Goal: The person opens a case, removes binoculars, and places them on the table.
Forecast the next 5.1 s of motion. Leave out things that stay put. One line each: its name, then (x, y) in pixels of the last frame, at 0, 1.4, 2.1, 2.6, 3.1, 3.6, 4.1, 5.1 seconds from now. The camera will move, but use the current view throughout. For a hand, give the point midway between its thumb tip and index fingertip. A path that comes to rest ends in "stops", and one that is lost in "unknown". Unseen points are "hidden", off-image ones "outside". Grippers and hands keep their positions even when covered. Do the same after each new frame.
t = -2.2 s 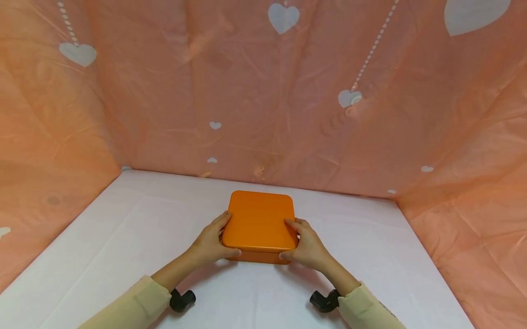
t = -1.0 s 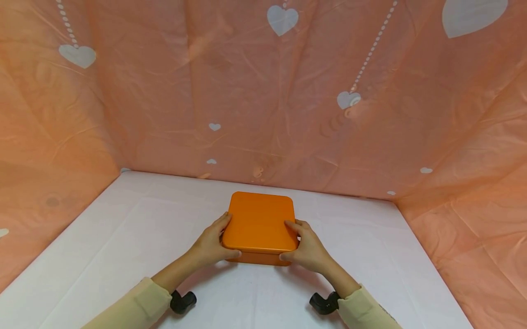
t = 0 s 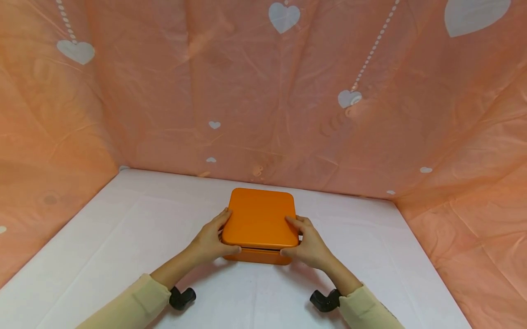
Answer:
orange square lid: (261, 217) (258, 210) (244, 204) (230, 205) (209, 206) (192, 212) (175, 217) (157, 235)
left hand: (233, 229) (228, 222) (214, 217) (199, 218) (177, 220) (160, 228) (142, 236) (120, 252)
right hand: (280, 234) (277, 226) (267, 219) (254, 217) (234, 218) (218, 224) (202, 230) (184, 245)

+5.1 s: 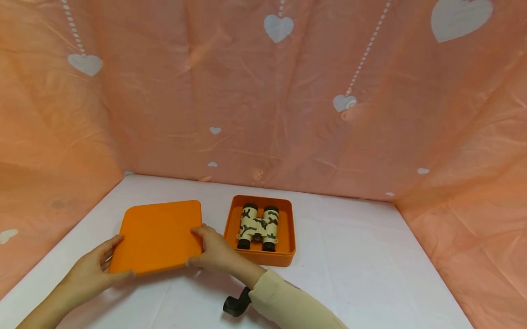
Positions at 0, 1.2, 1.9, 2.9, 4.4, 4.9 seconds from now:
camouflage binoculars: (259, 227) (259, 227) (259, 227) (259, 227) (259, 227) (250, 219)
left hand: (124, 253) (128, 257) (131, 257) (174, 229) (227, 227) (231, 229)
right hand: (185, 247) (185, 252) (185, 254) (205, 234) (253, 224) (253, 227)

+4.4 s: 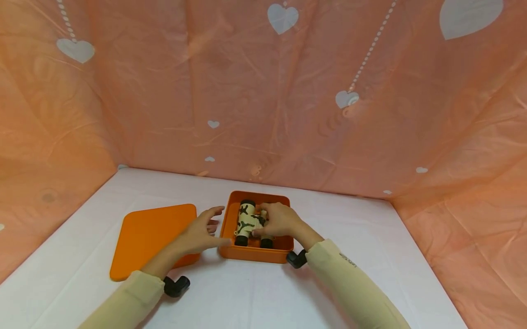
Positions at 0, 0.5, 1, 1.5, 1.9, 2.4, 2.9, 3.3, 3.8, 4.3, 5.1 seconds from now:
camouflage binoculars: (256, 222) (256, 222) (256, 222) (256, 222) (256, 222) (256, 219) (257, 213) (258, 210) (262, 204) (269, 202) (286, 197)
right hand: (250, 221) (251, 224) (252, 226) (251, 225) (251, 225) (251, 221) (252, 217) (253, 215) (258, 207) (266, 205) (282, 200)

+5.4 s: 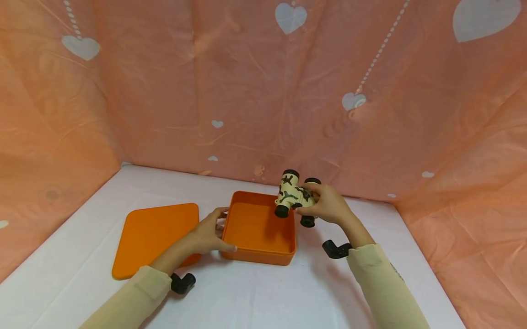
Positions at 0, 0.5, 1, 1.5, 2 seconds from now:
camouflage binoculars: (298, 197) (315, 200) (323, 210) (323, 222) (325, 228)
right hand: (294, 200) (311, 202) (320, 212) (321, 224) (322, 232)

